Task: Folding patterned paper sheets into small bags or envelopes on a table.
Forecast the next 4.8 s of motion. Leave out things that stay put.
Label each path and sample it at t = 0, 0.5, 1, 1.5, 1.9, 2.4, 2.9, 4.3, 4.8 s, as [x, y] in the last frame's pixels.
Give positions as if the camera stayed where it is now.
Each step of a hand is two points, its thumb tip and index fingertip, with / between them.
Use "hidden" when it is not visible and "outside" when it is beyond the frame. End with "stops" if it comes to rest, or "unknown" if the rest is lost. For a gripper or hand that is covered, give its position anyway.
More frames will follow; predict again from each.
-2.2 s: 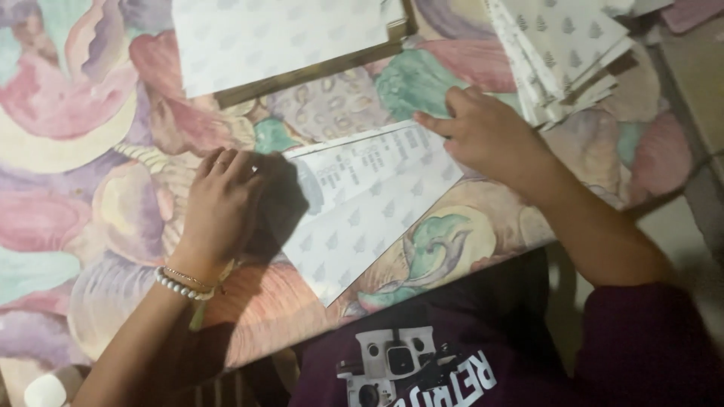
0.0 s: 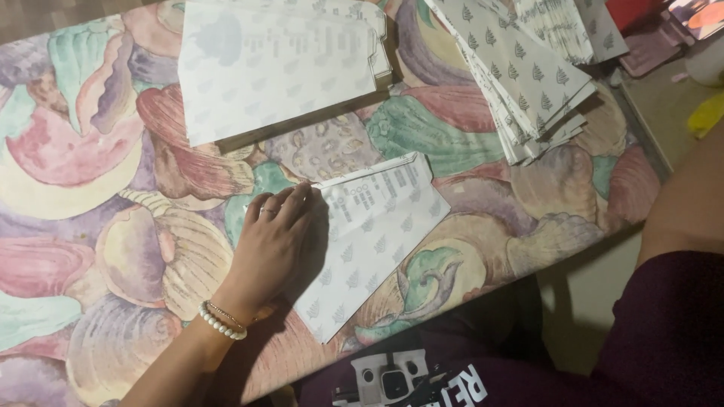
patterned paper sheet: [353, 237] [353, 238] [353, 240] [356, 241] [353, 238] [357, 239] [366, 246] [361, 172] [362, 223]
left hand: [303, 227]/[316, 203] [310, 231]/[318, 198] [311, 233]/[318, 205] [306, 239]/[320, 200] [317, 230]/[338, 188] [346, 209]/[352, 188] [365, 177]/[363, 171] [303, 198]/[306, 194] [301, 266]/[286, 220]

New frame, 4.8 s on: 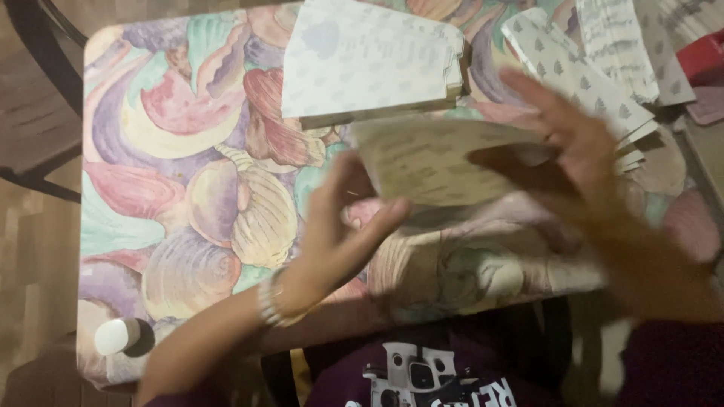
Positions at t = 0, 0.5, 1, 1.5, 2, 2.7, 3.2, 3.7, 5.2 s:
patterned paper sheet: [443, 170] [436, 198] [434, 185] [449, 192] [444, 195] [437, 200] [439, 202] [442, 201] [442, 197]
left hand: [393, 188]/[384, 156] [357, 187]/[357, 178] [343, 190]/[348, 183] [365, 232]/[365, 228] [359, 239]/[369, 229] [378, 272]/[375, 245] [371, 253]/[365, 242] [364, 249]/[372, 236] [367, 253]/[375, 246]
right hand: [483, 152]/[494, 86] [425, 168]/[377, 154] [405, 251]/[399, 242] [389, 279]/[394, 237] [405, 248]/[403, 234] [413, 237]/[408, 227] [432, 230]/[430, 229] [451, 232]/[443, 227] [404, 229]/[393, 196]

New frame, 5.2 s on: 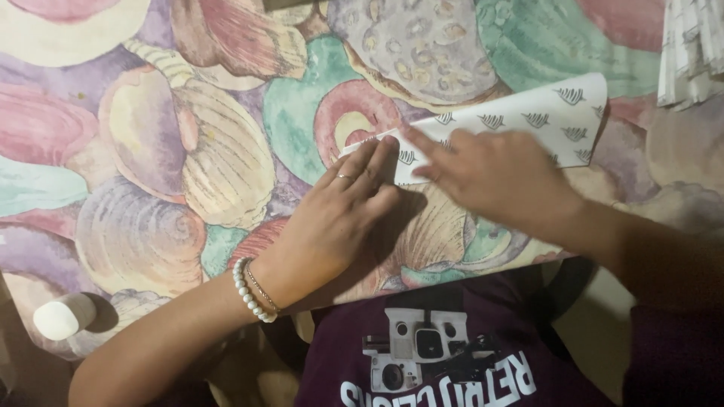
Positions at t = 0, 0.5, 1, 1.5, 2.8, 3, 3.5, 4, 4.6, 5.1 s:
patterned paper sheet: [486, 130] [476, 138] [473, 139] [481, 137] [478, 140] [473, 141] [473, 140] [468, 140] [459, 148] [494, 105]
left hand: [373, 212]/[384, 203] [380, 255]/[387, 201] [383, 222]/[394, 193] [360, 190]/[387, 183] [367, 236]/[401, 185] [362, 223]/[402, 186] [373, 206]/[408, 187] [369, 234]/[394, 192] [353, 241]/[389, 194] [349, 214]/[332, 128]
right hand: [425, 173]/[410, 123] [548, 91]/[574, 105] [516, 173]/[508, 172] [559, 169]/[539, 169] [560, 117]/[572, 80] [534, 169]/[525, 147] [530, 175]/[519, 167] [521, 112]/[517, 107] [514, 109]/[506, 76] [587, 53]/[576, 61]

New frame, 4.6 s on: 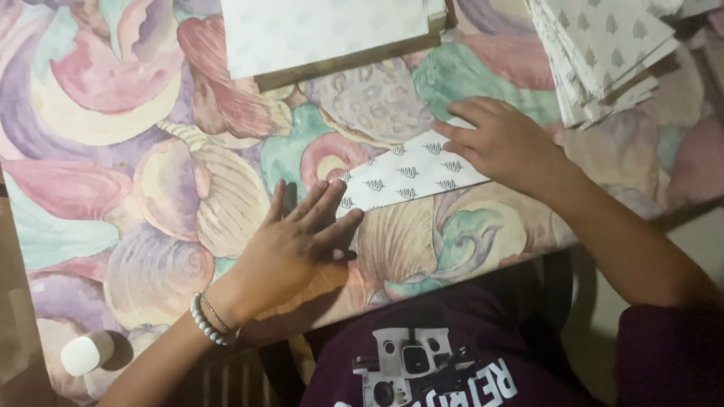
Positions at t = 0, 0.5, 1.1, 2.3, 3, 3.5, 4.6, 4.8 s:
patterned paper sheet: [413, 172] [436, 139] hidden hidden hidden hidden hidden hidden
patterned paper sheet: [326, 28] [326, 28] [326, 28] [330, 3] [313, 6] [314, 9] [336, 99] [347, 156]
left hand: [337, 253]/[363, 212] [331, 230]/[311, 162] [310, 93]/[231, 32] [322, 62]/[294, 49] [296, 66]/[304, 53] [300, 45]/[287, 50] [186, 102]/[247, 111] [270, 133]/[293, 129]
right hand: [452, 141]/[442, 119] [490, 96]/[486, 102] outside [363, 17]/[362, 15] [367, 24]/[350, 10] [356, 11]/[362, 8] [389, 162]/[384, 148] [397, 196]/[382, 196]

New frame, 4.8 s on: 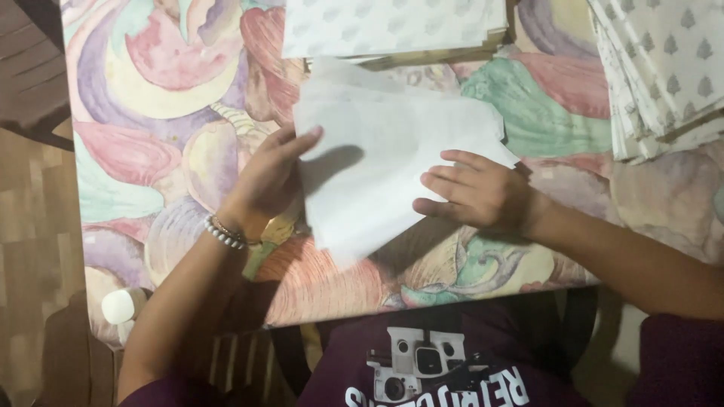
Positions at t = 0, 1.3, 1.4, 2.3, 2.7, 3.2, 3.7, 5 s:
patterned paper sheet: [390, 158] [403, 114] [405, 106] [408, 87] [415, 102] [419, 96] [414, 90] [373, 111]
left hand: [319, 126]/[340, 124] [325, 104]/[320, 85] [321, 102]/[317, 88] [315, 106]/[322, 97] [315, 107]/[324, 99] [323, 100]/[331, 99] [319, 105]/[330, 99] [318, 116]/[325, 115]
right hand: [432, 202]/[418, 201] [492, 126]/[518, 70] [495, 122]/[521, 67] [494, 123]/[514, 91] [499, 120]/[527, 77] [504, 114]/[533, 79] [493, 116]/[530, 105] [436, 76]/[443, 70]

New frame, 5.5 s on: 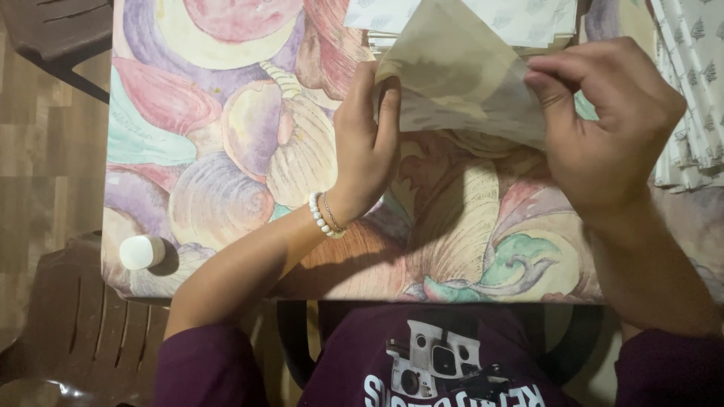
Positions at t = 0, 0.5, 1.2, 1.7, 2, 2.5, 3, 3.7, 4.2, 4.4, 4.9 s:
patterned paper sheet: [464, 79] [474, 167] [448, 202] stops
left hand: [390, 86]/[394, 92] [387, 151]/[383, 169] [355, 182]/[351, 169] [396, 119]/[407, 121] [395, 126]/[402, 121] [386, 125]/[397, 121] [376, 123]/[390, 122] [384, 140]/[388, 136] [388, 139]/[397, 133] [378, 146]/[387, 135] [372, 147]/[387, 132]
right hand: [520, 63]/[535, 60] [537, 82]/[535, 87] [445, 129]/[445, 128] [445, 130]/[445, 135] [443, 132]/[443, 134] [450, 134]/[447, 127] [457, 138]/[453, 140] [479, 152]/[432, 132] [478, 148]/[420, 127] [474, 149]/[421, 133] [481, 151]/[427, 140]

